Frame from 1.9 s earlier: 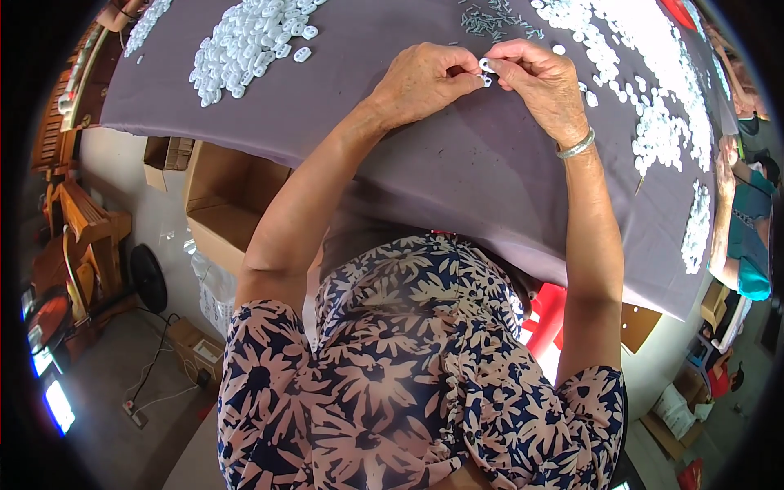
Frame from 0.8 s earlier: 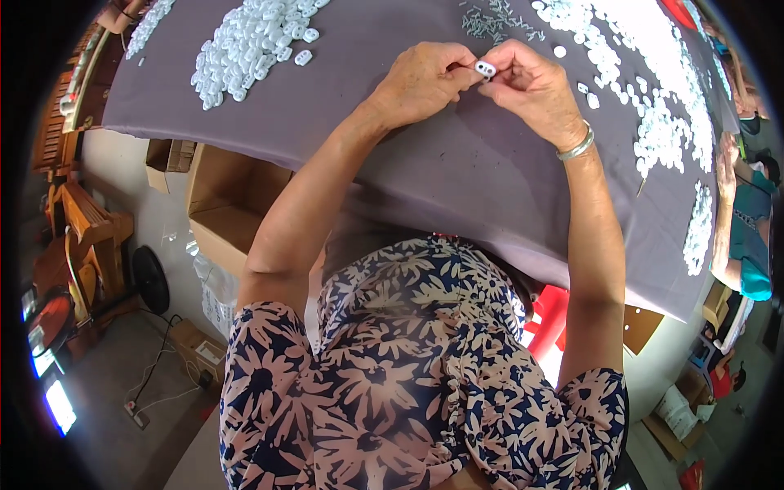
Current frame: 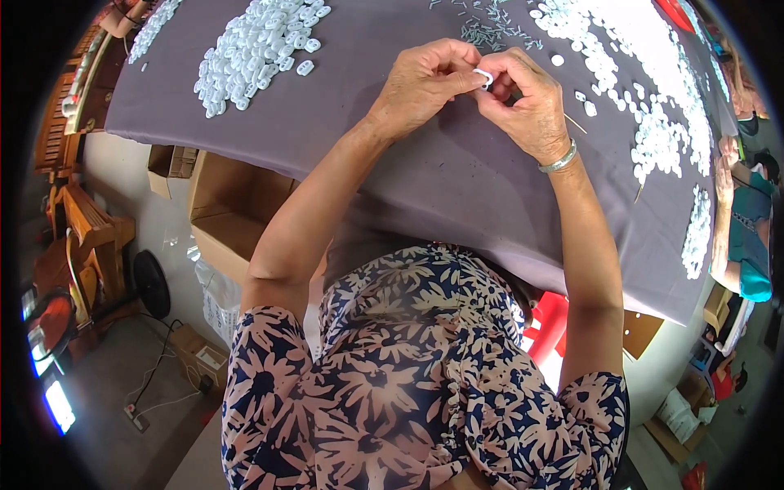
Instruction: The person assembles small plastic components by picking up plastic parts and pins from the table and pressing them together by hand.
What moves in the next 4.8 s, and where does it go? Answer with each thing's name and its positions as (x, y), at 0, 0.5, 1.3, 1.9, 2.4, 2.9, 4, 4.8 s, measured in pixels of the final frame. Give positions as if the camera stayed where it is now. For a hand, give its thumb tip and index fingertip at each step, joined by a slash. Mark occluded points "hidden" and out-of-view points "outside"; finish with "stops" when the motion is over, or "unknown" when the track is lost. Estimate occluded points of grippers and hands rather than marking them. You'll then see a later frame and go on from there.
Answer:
white oval plastic housing: (484, 78) (485, 98) (476, 92) (470, 88) (402, 66) (337, 53) stops
small white plastic insert: (579, 96) (579, 96) (579, 96) (579, 96) (578, 95) hidden (472, 71) (450, 54)
left hand: (482, 78)/(484, 65) (479, 88)/(486, 65) (472, 94)/(492, 70) (455, 76)/(464, 60) (329, 36)/(334, 29) (474, 89)/(470, 65) (466, 72)/(459, 42) (447, 56)/(429, 27)
right hand: (483, 87)/(485, 70) (469, 99)/(484, 86) (464, 106)/(481, 105) (458, 102)/(482, 96) (583, 94)/(588, 90) (507, 68)/(503, 65) (480, 72)/(471, 73) (468, 55)/(472, 55)

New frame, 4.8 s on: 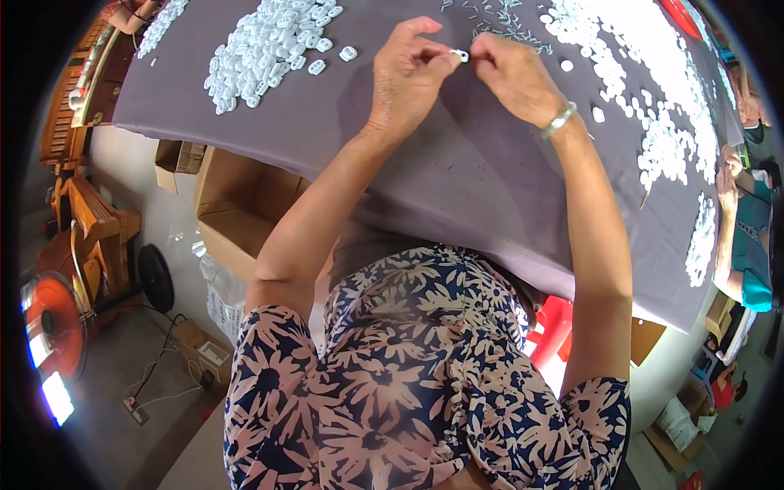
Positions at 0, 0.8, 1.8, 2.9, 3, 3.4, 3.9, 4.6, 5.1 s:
small white plastic insert: (461, 56) (492, 84) (489, 88) stops
white oval plastic housing: (566, 66) (566, 66) (566, 66) (564, 64) (564, 64) (546, 54) (501, 71) (497, 78) (492, 79)
left hand: (458, 58)/(440, 29) (484, 84)/(472, 54) (481, 84)/(466, 53) (487, 91)/(468, 55) (488, 91)/(469, 54) (488, 89)/(470, 56) (488, 93)/(474, 53) (490, 93)/(477, 53) (487, 88)/(469, 49)
right hand: (479, 58)/(482, 58) (495, 66)/(490, 69) (484, 69)/(488, 76) (571, 56)/(569, 47) (568, 60)/(567, 50) (548, 59)/(550, 53) (507, 64)/(497, 61) (505, 71)/(497, 68) (498, 82)/(491, 75)

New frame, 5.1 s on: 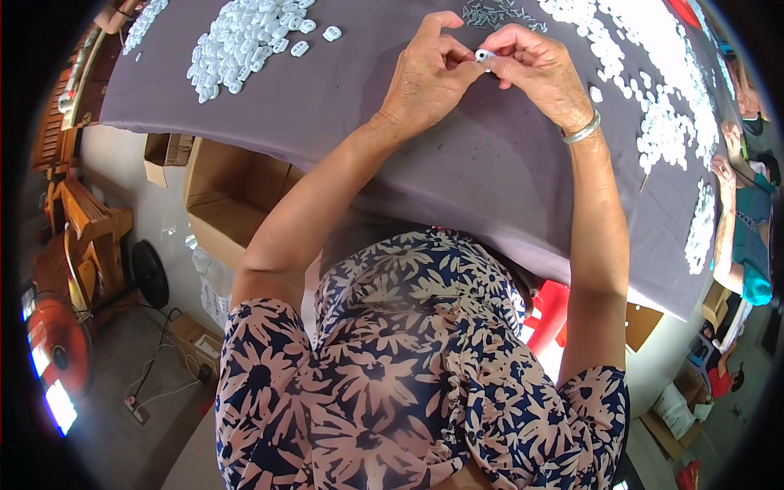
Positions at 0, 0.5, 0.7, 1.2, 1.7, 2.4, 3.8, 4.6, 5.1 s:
white oval plastic housing: (484, 56) (485, 59) (484, 57) (482, 64) (480, 73) hidden (335, 0) stops
small white plastic insert: hidden hidden hidden hidden hidden hidden (567, 67) (550, 73) (541, 68)
left hand: (479, 67)/(460, 27) (479, 65)/(470, 33) (479, 61)/(468, 30) (478, 64)/(467, 32) (475, 65)/(483, 35) (469, 61)/(482, 31) (461, 66)/(469, 54) (469, 68)/(475, 57) (476, 50)/(463, 71)
right hand: (491, 61)/(484, 53) (484, 75)/(482, 57) (479, 70)/(483, 52) (473, 74)/(481, 55) (467, 79)/(486, 72) (460, 77)/(481, 73) (568, 72)/(571, 73) (579, 71)/(581, 67) (546, 67)/(547, 64)

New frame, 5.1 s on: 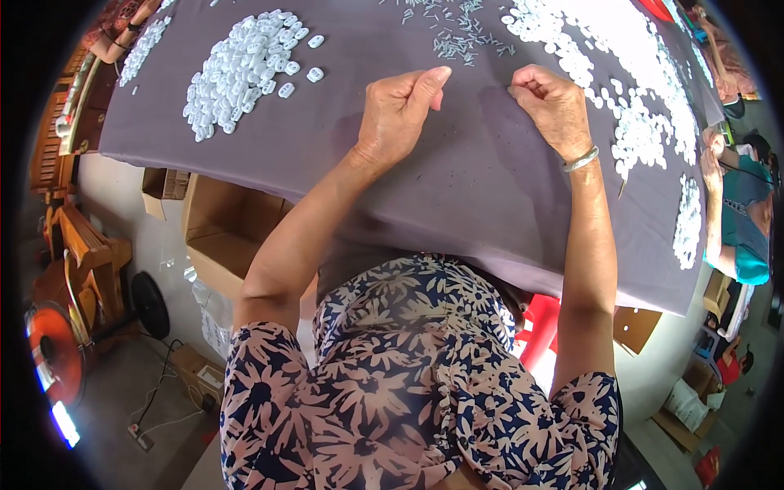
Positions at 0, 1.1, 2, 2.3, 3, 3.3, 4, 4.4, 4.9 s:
small white plastic insert: (512, 89) (453, 101) (440, 86) (445, 86) (456, 94) (459, 99) stops
small grey metal pin: hidden hidden hidden hidden (496, 53) (460, 92) stops
left hand: (446, 81)/(436, 102) (442, 95)/(447, 62) (438, 90)/(437, 62) (439, 87)/(440, 62) (448, 97)/(453, 68) (450, 102)/(452, 70) (452, 102)/(448, 64) (451, 102)/(446, 66) (452, 100)/(440, 61)
right hand: (516, 89)/(517, 85) (455, 90)/(442, 93) (449, 82)/(443, 88) (497, 60)/(495, 59) (497, 59)/(500, 60) (465, 89)/(462, 89) (461, 85)/(458, 85) stops

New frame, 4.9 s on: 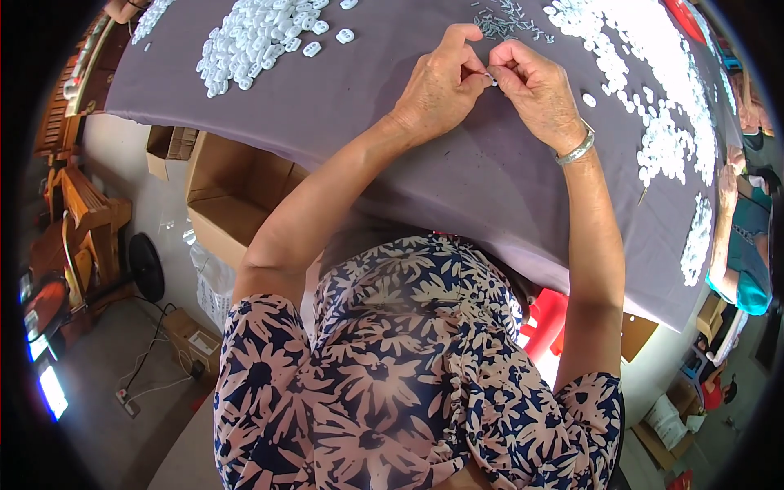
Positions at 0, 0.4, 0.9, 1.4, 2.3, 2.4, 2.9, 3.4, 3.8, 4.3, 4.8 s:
white oval plastic housing: (589, 99) (589, 99) (589, 99) (589, 99) (517, 63) (511, 65) (503, 67) (501, 68) (501, 70) (499, 71) (495, 76)
left hand: (485, 80)/(478, 39) (484, 79)/(475, 40) (485, 79)/(482, 41) (481, 82)/(482, 46) (485, 83)/(491, 48) stops
right hand: (494, 67)/(496, 68) (495, 68)/(495, 68) (509, 57)/(500, 62) (603, 85)/(602, 84) (523, 62)/(518, 57) (518, 62)/(513, 58) (510, 65)/(503, 59) (509, 67)/(504, 60) stops

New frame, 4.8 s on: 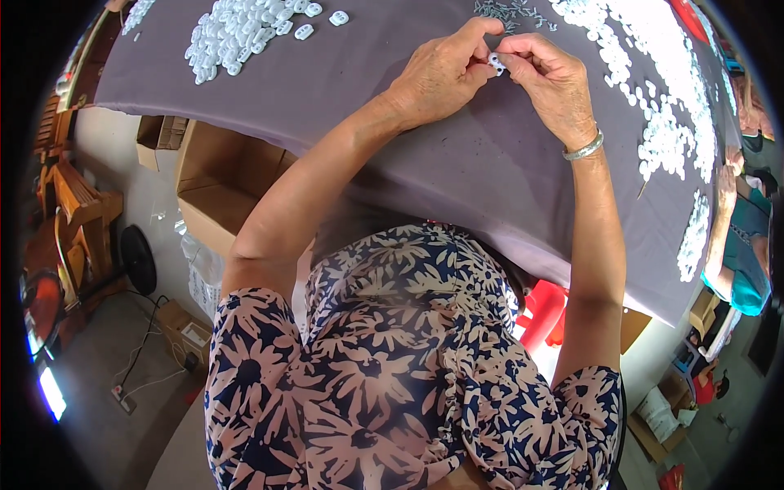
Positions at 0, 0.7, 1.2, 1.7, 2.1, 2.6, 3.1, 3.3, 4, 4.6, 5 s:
white oval plastic housing: (496, 61) (494, 60) (499, 63) (498, 65) (501, 73) (498, 82) hidden hidden hidden (353, 9) (353, 9)
small white plastic insert: hidden hidden hidden hidden hidden hidden hidden hidden (598, 75) (603, 71) (501, 63)
left hand: (486, 70)/(496, 34) (486, 68)/(490, 31) (487, 67)/(494, 33) (490, 62)/(489, 34) (493, 69)/(492, 39) (491, 74)/(506, 41) (485, 74)/(506, 44) (481, 72)/(504, 47) (392, 0)/outside (522, 82)/(483, 101) (504, 74)/(507, 39)
right hand: (507, 56)/(501, 49) (499, 71)/(495, 53) (497, 77)/(497, 54) (491, 76)/(497, 54) (483, 83)/(499, 66) (482, 85)/(504, 84) (477, 85)/(498, 89) (472, 83)/(496, 89) (608, 80)/(607, 71) (606, 72)/(609, 68) (515, 62)/(507, 63)

